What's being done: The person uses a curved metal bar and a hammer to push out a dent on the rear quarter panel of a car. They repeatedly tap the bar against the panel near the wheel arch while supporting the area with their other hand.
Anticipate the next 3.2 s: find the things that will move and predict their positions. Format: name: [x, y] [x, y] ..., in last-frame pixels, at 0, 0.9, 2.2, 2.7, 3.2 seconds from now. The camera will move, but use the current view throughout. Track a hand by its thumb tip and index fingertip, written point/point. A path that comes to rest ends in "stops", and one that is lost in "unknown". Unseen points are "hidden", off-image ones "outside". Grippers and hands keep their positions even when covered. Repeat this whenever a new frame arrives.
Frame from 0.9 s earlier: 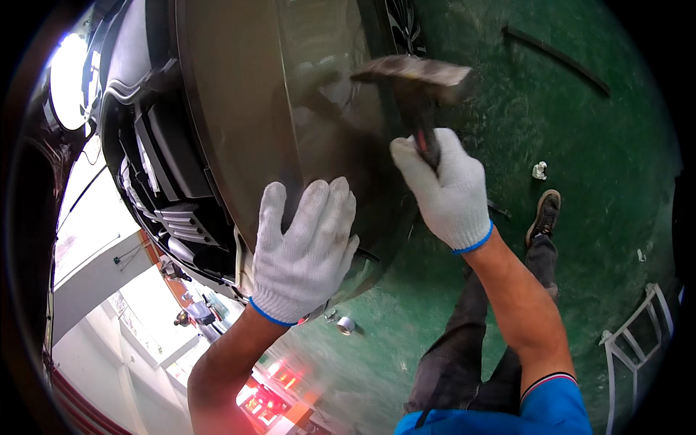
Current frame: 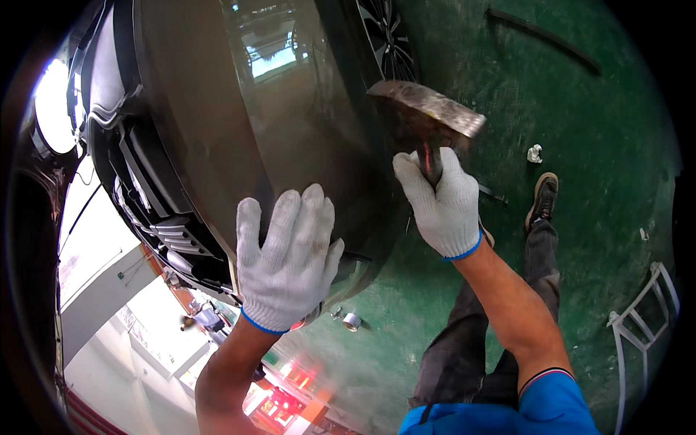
metal hammer with dark handle: [426, 126] [406, 136] [546, 147] [544, 138] [544, 138]
left hand: [327, 245]/[328, 208] [323, 244]/[323, 208] [215, 141]/[157, 108] [253, 140]/[173, 108] [273, 126]/[190, 104]
right hand: [395, 166]/[411, 161] [384, 169]/[404, 166] [556, 175]/[558, 175] [580, 206]/[583, 204] [569, 245]/[567, 249]

